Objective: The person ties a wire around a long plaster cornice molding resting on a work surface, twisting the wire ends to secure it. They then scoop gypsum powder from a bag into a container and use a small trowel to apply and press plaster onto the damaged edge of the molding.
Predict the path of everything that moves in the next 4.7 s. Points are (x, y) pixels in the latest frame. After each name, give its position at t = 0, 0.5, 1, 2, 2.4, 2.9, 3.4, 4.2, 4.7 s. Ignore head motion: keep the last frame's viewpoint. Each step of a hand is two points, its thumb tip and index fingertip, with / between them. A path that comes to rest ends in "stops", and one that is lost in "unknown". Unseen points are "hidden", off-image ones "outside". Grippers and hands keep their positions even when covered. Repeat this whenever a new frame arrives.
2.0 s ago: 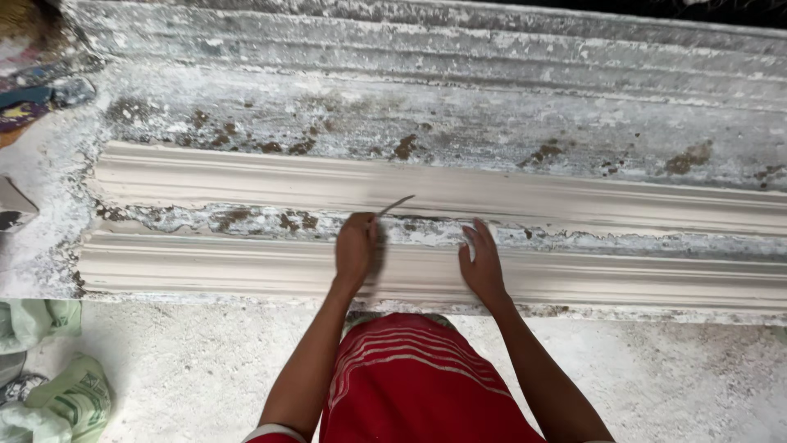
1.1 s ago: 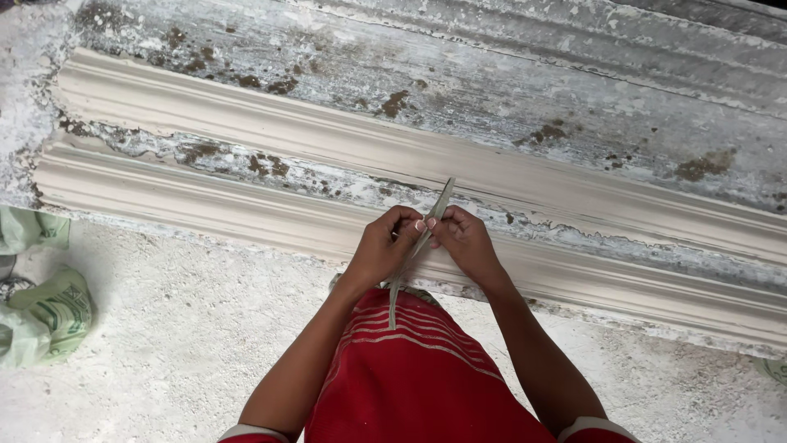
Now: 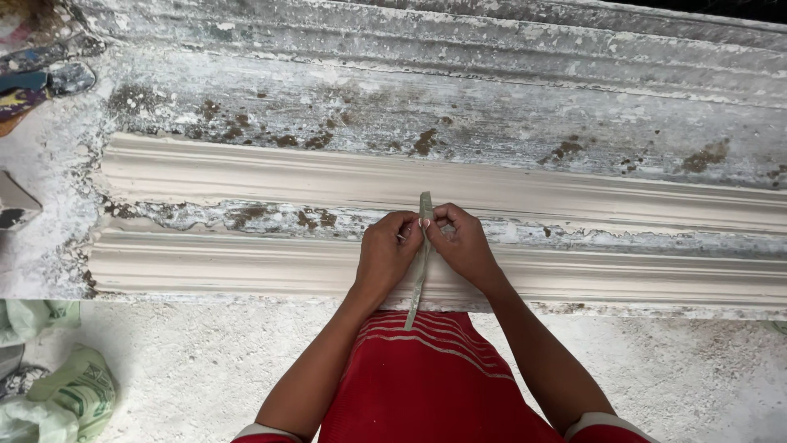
pale green twine strand: (421, 258) (403, 256) (525, 231) (418, 215) (419, 232) (422, 230) (421, 221) (417, 253) (416, 263)
left hand: (419, 226)/(417, 218) (405, 219)/(405, 214) (325, 183)/(324, 180) (413, 217)/(414, 203) (418, 226)/(421, 216) (416, 224)/(419, 220) (415, 239)/(429, 215) (418, 227)/(411, 211) (418, 227)/(414, 215)
right hand: (424, 223)/(423, 218) (415, 229)/(416, 231) (593, 199)/(586, 216) (416, 224)/(419, 224) (416, 235)/(424, 234) (418, 234)/(415, 218) (428, 225)/(429, 212) (427, 229)/(424, 224) (421, 227)/(423, 222)

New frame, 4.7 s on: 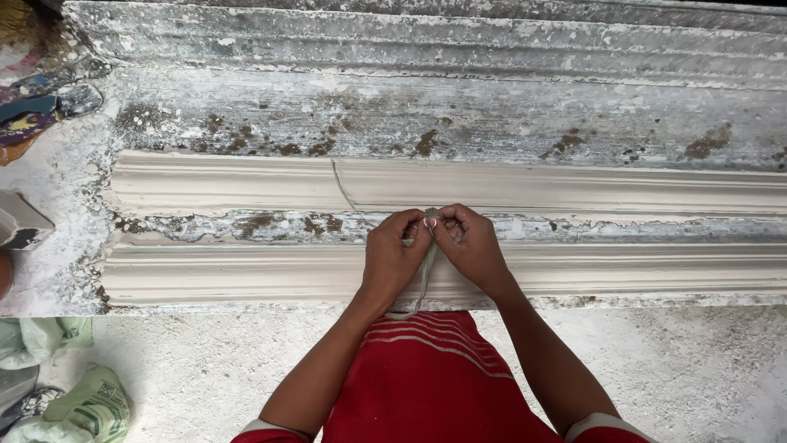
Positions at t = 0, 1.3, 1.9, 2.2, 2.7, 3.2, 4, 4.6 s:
pale green twine strand: (428, 261) (447, 248) (426, 258) (431, 259) (440, 248) (695, 370) (483, 247) (471, 233)
pale green twine strand: hidden (387, 227) (390, 190) stops
pale green twine strand: hidden hidden hidden hidden hidden (391, 236) (412, 194) (412, 194)
left hand: (428, 225)/(423, 214) (384, 167)/(386, 149) (421, 219)/(422, 211) (426, 220)/(423, 212) (432, 219)/(431, 212) (400, 173)/(398, 168) (456, 240)/(464, 239) (479, 245)/(482, 260)
right hand: (431, 225)/(433, 220) (456, 212)/(453, 213) (432, 218)/(430, 216) (432, 218)/(434, 217) (456, 235)/(456, 236) outside (486, 204)/(491, 212) (485, 216)/(455, 220)

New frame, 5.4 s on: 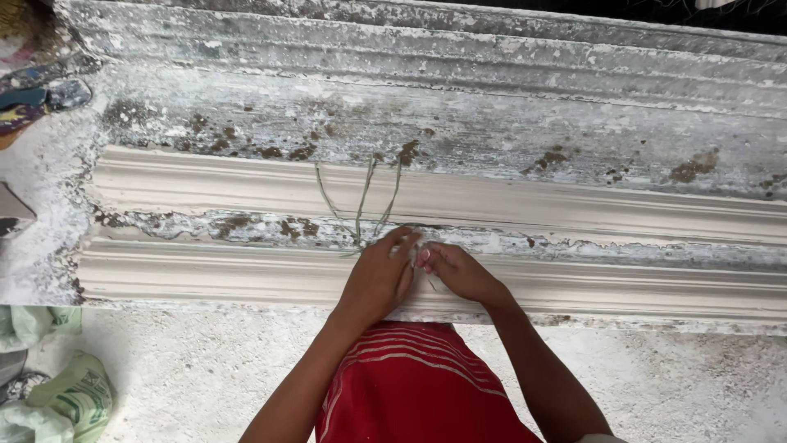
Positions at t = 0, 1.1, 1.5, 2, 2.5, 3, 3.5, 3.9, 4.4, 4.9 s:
pale green twine strand: (419, 258) (392, 253) (394, 254) (386, 272) (393, 273) (386, 260) (391, 252) (385, 249) (371, 239) (387, 260)
left hand: (409, 268)/(419, 242) (389, 264)/(392, 259) (386, 277)/(390, 265) (393, 310)/(399, 303) (385, 280)/(391, 278) (378, 252)/(385, 256) (383, 262)/(387, 247) (377, 256)/(382, 252) (366, 242)/(372, 241) (383, 264)/(382, 256)
right hand: (427, 252)/(420, 263) (401, 251)/(388, 244) (400, 250)/(392, 247) (405, 303)/(406, 310) (396, 276)/(396, 277) (389, 260)/(394, 251) (395, 253)/(399, 248) (391, 248)/(389, 244) (374, 251)/(375, 241) (396, 257)/(395, 257)

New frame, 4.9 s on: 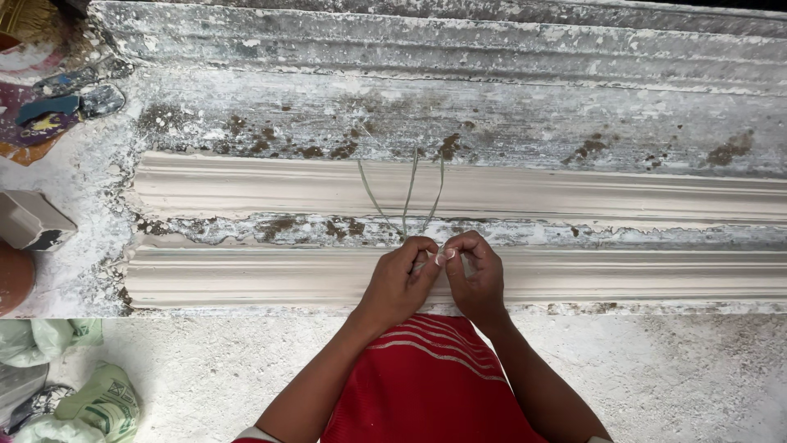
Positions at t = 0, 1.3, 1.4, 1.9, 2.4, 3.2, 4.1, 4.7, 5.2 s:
pale green twine strand: (440, 256) (467, 273) (457, 269) (471, 268) (448, 255) (438, 265) (472, 269) (485, 241) (502, 245)
left hand: (440, 261)/(436, 252) (445, 279)/(437, 297) (444, 280)/(450, 287) (460, 291)/(476, 292) (425, 248)/(438, 252) (419, 246)/(432, 248) (445, 268)/(454, 281) (469, 233)/(480, 236) (495, 240)/(493, 240)
right hand: (448, 252)/(446, 252) (487, 263)/(482, 276) (472, 257)/(462, 269) (486, 246)/(479, 252) (486, 258)/(488, 265) (462, 275)/(469, 283) (497, 260)/(498, 267) (516, 244)/(518, 252) (525, 241)/(524, 244)

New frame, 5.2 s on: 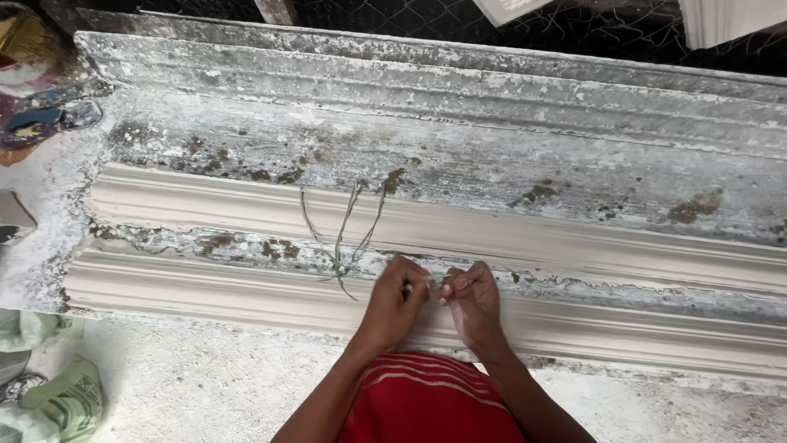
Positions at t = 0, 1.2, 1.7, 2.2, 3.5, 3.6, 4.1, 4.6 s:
pale green twine strand: (433, 285) (460, 299) (419, 275) (425, 272) hidden hidden hidden hidden
pale green twine strand: (371, 230) (371, 230) (371, 230) (371, 230) (441, 270) (439, 275) (436, 282) (441, 282)
left hand: (423, 280)/(422, 280) (448, 311)/(460, 319) (406, 247)/(401, 248) (407, 280)/(405, 276) (415, 271)/(431, 275) (425, 279)/(439, 277) (434, 275)/(437, 278) (432, 270)/(430, 268)
right hand: (456, 284)/(459, 287) (469, 281)/(474, 283) (432, 295)/(437, 299) (442, 248)/(436, 252) (447, 263)/(437, 273) (445, 269)/(435, 275) (461, 259)/(444, 259) (448, 261)/(432, 264)

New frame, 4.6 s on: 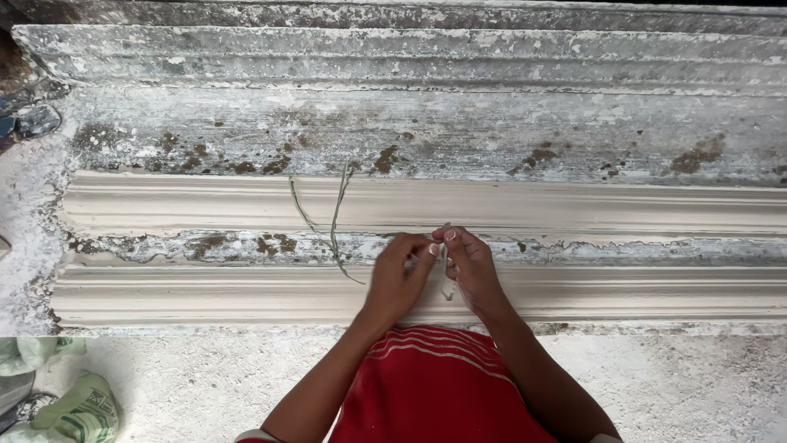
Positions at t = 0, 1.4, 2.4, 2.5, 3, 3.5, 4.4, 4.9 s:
pale green twine strand: (445, 260) (408, 236) (374, 293) (372, 295) (345, 294) (339, 297) (317, 289) (323, 279)
left hand: (435, 249)/(433, 247) (391, 284)/(391, 277) (383, 315)/(393, 307) (380, 315)/(393, 308) (348, 314)/(354, 299) (351, 281)/(359, 283) (325, 295)/(338, 288) (332, 283)/(341, 279)
right hand: (449, 237)/(433, 242) (406, 256)/(400, 262) (395, 299)/(396, 299) (393, 302)/(396, 305) (370, 296)/(367, 300) (357, 288)/(361, 281) (345, 283)/(345, 275) (354, 281)/(351, 272)

